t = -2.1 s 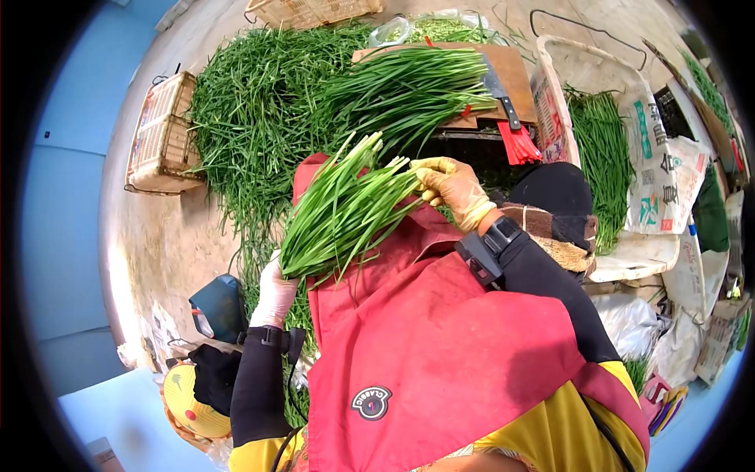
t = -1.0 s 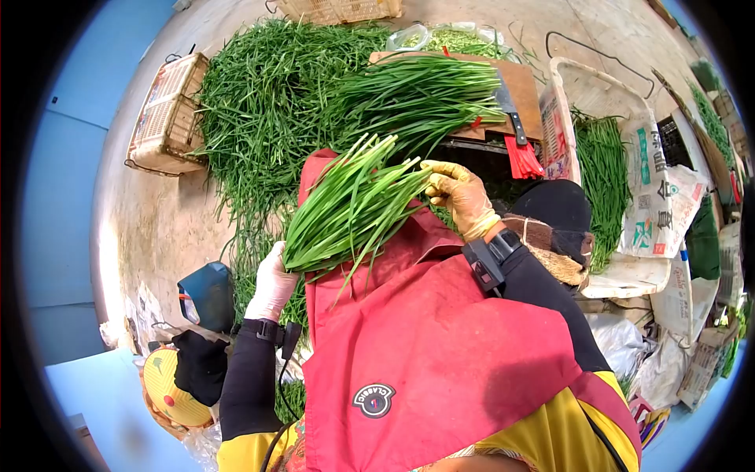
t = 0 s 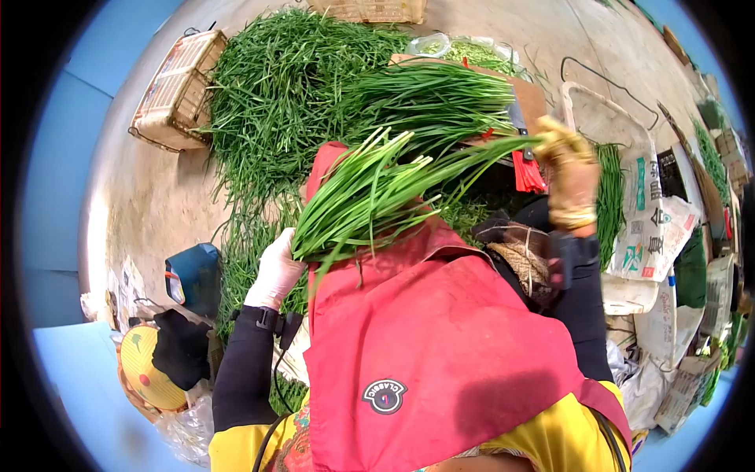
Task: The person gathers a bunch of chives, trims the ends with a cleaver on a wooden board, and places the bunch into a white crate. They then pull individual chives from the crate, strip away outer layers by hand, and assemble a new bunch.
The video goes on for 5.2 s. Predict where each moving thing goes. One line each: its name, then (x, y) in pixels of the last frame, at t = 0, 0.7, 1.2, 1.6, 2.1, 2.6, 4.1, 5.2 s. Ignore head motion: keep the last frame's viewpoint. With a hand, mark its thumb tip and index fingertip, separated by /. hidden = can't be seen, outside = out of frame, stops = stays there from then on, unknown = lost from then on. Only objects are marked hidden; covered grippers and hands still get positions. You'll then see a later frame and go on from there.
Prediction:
large bunch of green chives: (355, 201) (348, 226) (345, 226) (351, 222) (359, 213) (358, 207) (356, 202) (356, 201)
small tuft of chive stalks: (465, 159) (144, 175) (158, 194) (160, 167) hidden hidden hidden hidden
left hand: (311, 249)/(307, 230) (308, 261)/(304, 253) (308, 263)/(303, 252) (312, 262)/(307, 250) (314, 258)/(310, 248) (321, 261)/(319, 244) stops
right hand: (549, 129)/(547, 118) (136, 97)/(120, 74) (166, 121)/(153, 107) (182, 92)/(171, 75) (259, 36)/outside (459, 174)/(451, 165) (477, 211)/(476, 205) (433, 202)/(416, 195)

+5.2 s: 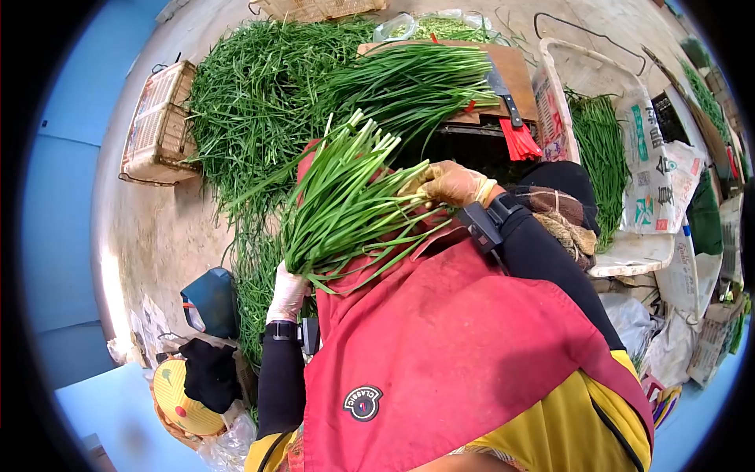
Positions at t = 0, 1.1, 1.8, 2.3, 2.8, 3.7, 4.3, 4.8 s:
left hand: (313, 258)/(313, 254) (309, 257)/(312, 255) (302, 261)/(304, 254) (302, 259)/(305, 249) (307, 255)/(304, 243) (301, 255)/(297, 237) (302, 254)/(302, 229) (305, 260)/(305, 239)
right hand: (420, 192)/(402, 188) (470, 191)/(474, 188) (426, 169)/(431, 168) (397, 181)/(392, 176) (413, 178)/(405, 171) (416, 203)/(406, 198) (376, 183)/(388, 180) (399, 199)/(398, 197)

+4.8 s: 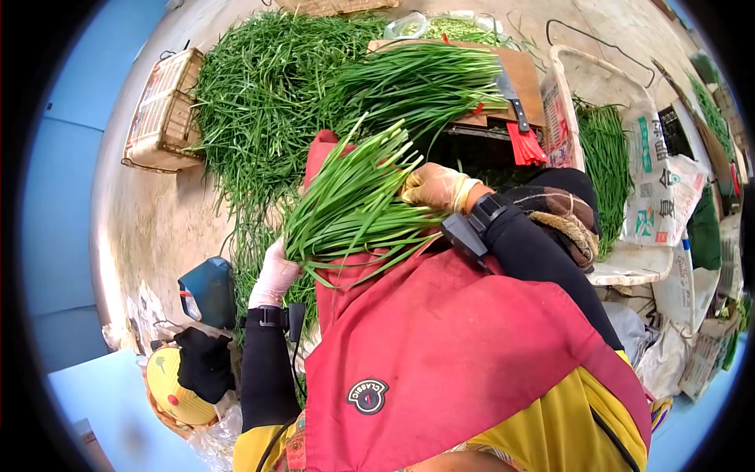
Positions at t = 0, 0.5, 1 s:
right hand: (405, 197)/(404, 195) (404, 178)/(399, 181) (498, 144)/(489, 143)

